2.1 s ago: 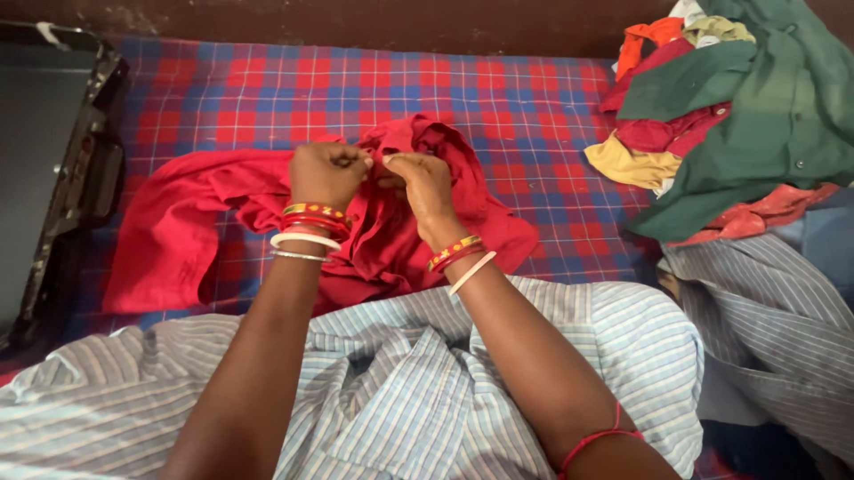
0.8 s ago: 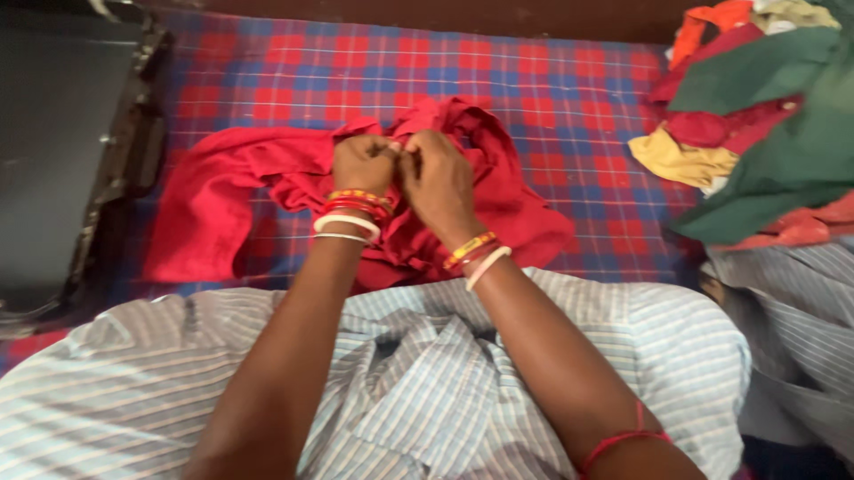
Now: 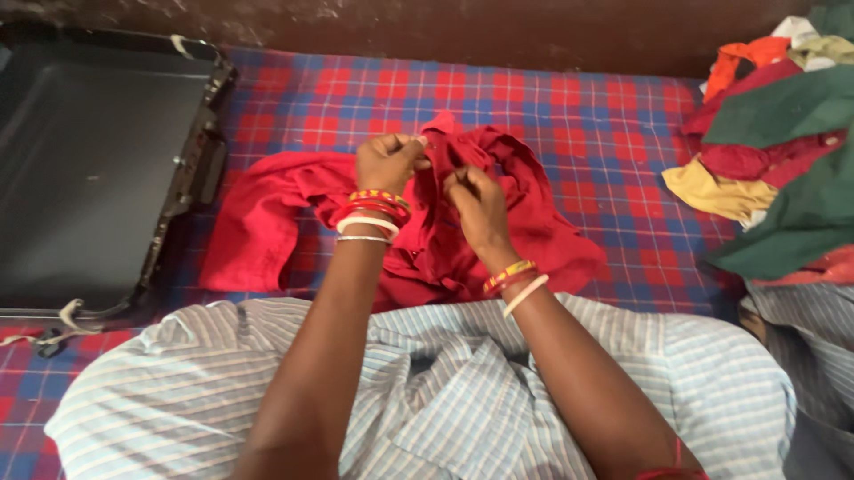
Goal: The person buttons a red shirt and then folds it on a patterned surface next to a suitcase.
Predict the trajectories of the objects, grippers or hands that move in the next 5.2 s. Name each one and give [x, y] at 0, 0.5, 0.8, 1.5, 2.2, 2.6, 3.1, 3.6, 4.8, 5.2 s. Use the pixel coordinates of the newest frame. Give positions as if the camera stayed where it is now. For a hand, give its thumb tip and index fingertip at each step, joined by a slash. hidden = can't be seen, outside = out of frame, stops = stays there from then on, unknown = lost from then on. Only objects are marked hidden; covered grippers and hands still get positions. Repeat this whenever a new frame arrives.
red button-up shirt: [430, 216] [434, 217] [436, 219] [441, 222] [444, 223] [446, 219] [446, 218] [448, 219] [432, 220] [437, 223]
left hand: [423, 136]/[422, 145] [410, 169]/[408, 167] [431, 198]/[416, 196] [441, 189]/[435, 196] [447, 190]/[445, 193] [444, 191]/[443, 191] [446, 187]/[446, 188] [446, 186]/[446, 183] [412, 146]/[405, 129] [438, 187]/[413, 175]
right hand: [452, 186]/[448, 190] [449, 200]/[459, 210] [448, 205]/[448, 201] [458, 205]/[462, 207] [457, 202]/[451, 202] [462, 197]/[459, 196] [469, 194]/[459, 194] [461, 195]/[455, 192] [441, 224]/[451, 191] [444, 209]/[455, 193]

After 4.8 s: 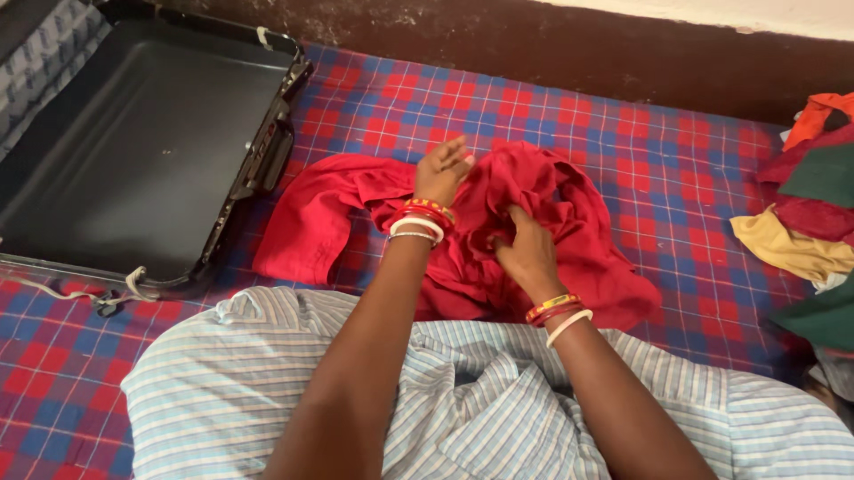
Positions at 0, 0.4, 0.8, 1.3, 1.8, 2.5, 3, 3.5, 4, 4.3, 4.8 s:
red button-up shirt: [480, 233] [486, 236] [487, 231] [491, 236] [493, 240] [501, 239] [508, 238] [506, 234] [506, 234] stops
left hand: [470, 159]/[464, 142] [493, 202]/[470, 187] [475, 165]/[462, 186] [472, 187]/[462, 175] [468, 225]/[469, 220] [485, 204]/[484, 202] [506, 194]/[508, 193] [504, 194]/[506, 195] [504, 193]/[503, 192] [504, 194]/[504, 191] [505, 186]/[500, 188]
right hand: [490, 238]/[504, 207] [494, 223]/[507, 209] [509, 205]/[517, 218] [505, 215]/[504, 219] [502, 222]/[502, 221] [520, 208]/[515, 209] [524, 193]/[522, 197] [527, 198]/[521, 196] [520, 202]/[517, 198] [519, 202]/[516, 203] [513, 196]/[518, 197]

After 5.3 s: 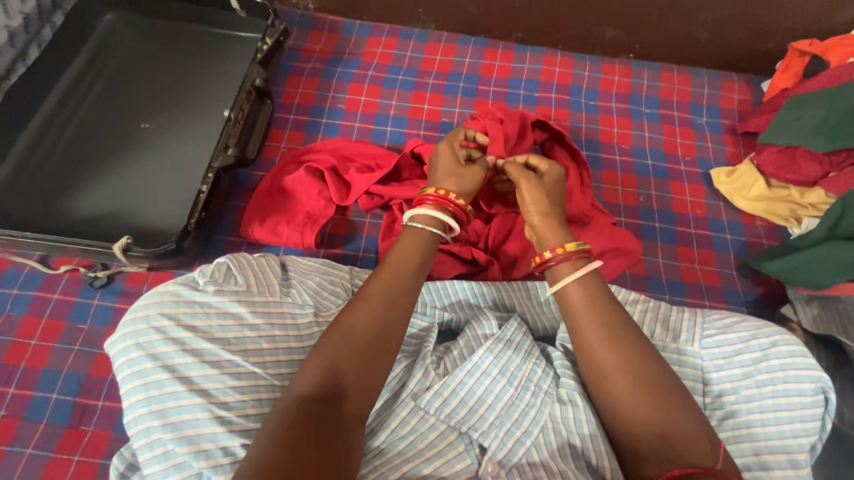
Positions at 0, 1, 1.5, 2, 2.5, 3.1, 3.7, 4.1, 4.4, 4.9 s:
red button-up shirt: [492, 199] [475, 188] [477, 189] [474, 187] [471, 191] [471, 191] [478, 191] stops
left hand: [487, 157]/[481, 143] [460, 114]/[444, 80] [460, 193]/[445, 163] [463, 216]/[456, 214] [449, 185]/[447, 173] [457, 192]/[448, 190] [463, 173]/[467, 174] stops
right hand: [506, 162]/[499, 163] [499, 184]/[503, 167] [491, 173]/[497, 166] [499, 194]/[489, 188] [464, 194]/[464, 167] [470, 185]/[471, 179] [485, 171]/[481, 169] [492, 169]/[487, 161] [493, 170]/[489, 162] [490, 170]/[483, 170]

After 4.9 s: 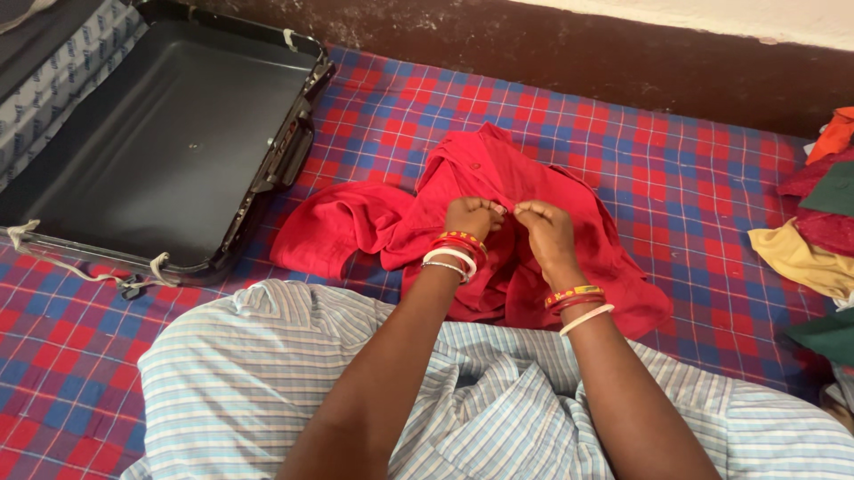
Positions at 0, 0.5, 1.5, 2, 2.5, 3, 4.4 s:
left hand: [494, 213]/[500, 211] [505, 204]/[507, 203] [505, 196]/[501, 195] [502, 193]/[500, 193] [511, 202]/[508, 186] [466, 168]/[461, 160] [500, 213]/[496, 213]

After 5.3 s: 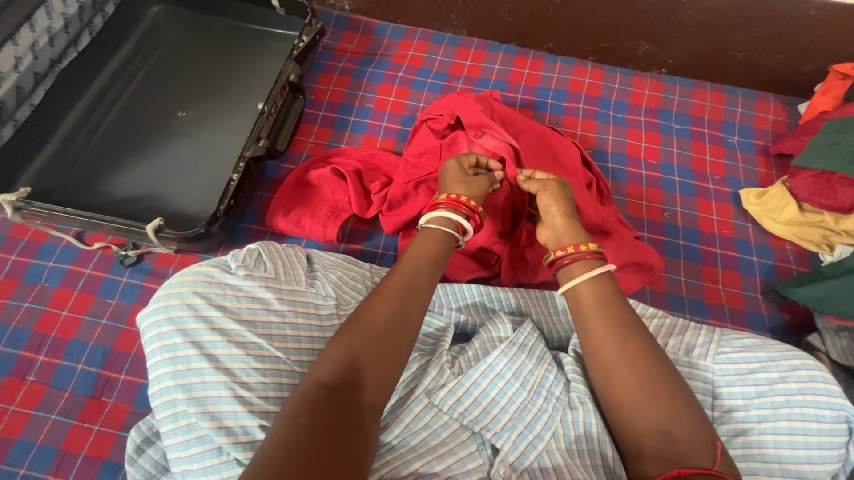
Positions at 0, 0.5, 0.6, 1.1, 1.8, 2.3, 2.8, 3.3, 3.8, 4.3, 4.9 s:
left hand: [500, 172]/[499, 167] [497, 170]/[497, 163] [497, 164]/[502, 159] [506, 162]/[499, 162] [463, 121]/[454, 113] [482, 189]/[471, 184] [461, 175]/[465, 185] [475, 164]/[475, 149] [492, 167]/[491, 166] [496, 168]/[495, 170] [495, 174]/[499, 174]
right hand: [523, 180]/[519, 174] [517, 174]/[510, 174] [512, 170]/[508, 170] [519, 167]/[518, 171] [481, 199]/[497, 169] [505, 186]/[503, 185] [508, 178]/[503, 184] [503, 176]/[503, 184] [508, 173]/[510, 171] [508, 171]/[514, 167] [510, 174]/[511, 177]

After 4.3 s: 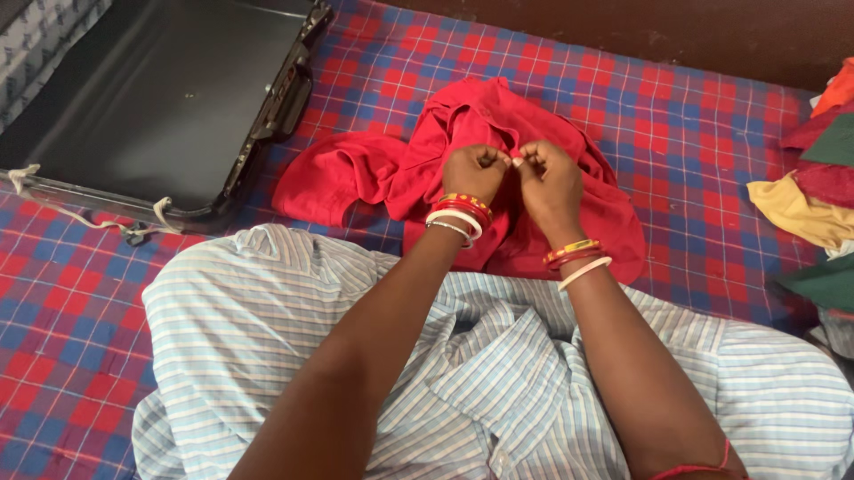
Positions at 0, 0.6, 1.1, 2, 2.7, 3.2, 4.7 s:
left hand: [505, 157]/[504, 159] [504, 163]/[508, 163] [508, 155]/[508, 153] [520, 89]/[512, 96] [505, 176]/[490, 153] [477, 176]/[476, 177] [500, 165]/[496, 162]
right hand: [518, 160]/[523, 157] [519, 164]/[520, 167] [527, 164]/[520, 163] [548, 156]/[537, 158] [521, 168]/[527, 164] [529, 180]/[531, 174] [527, 166]/[523, 163]

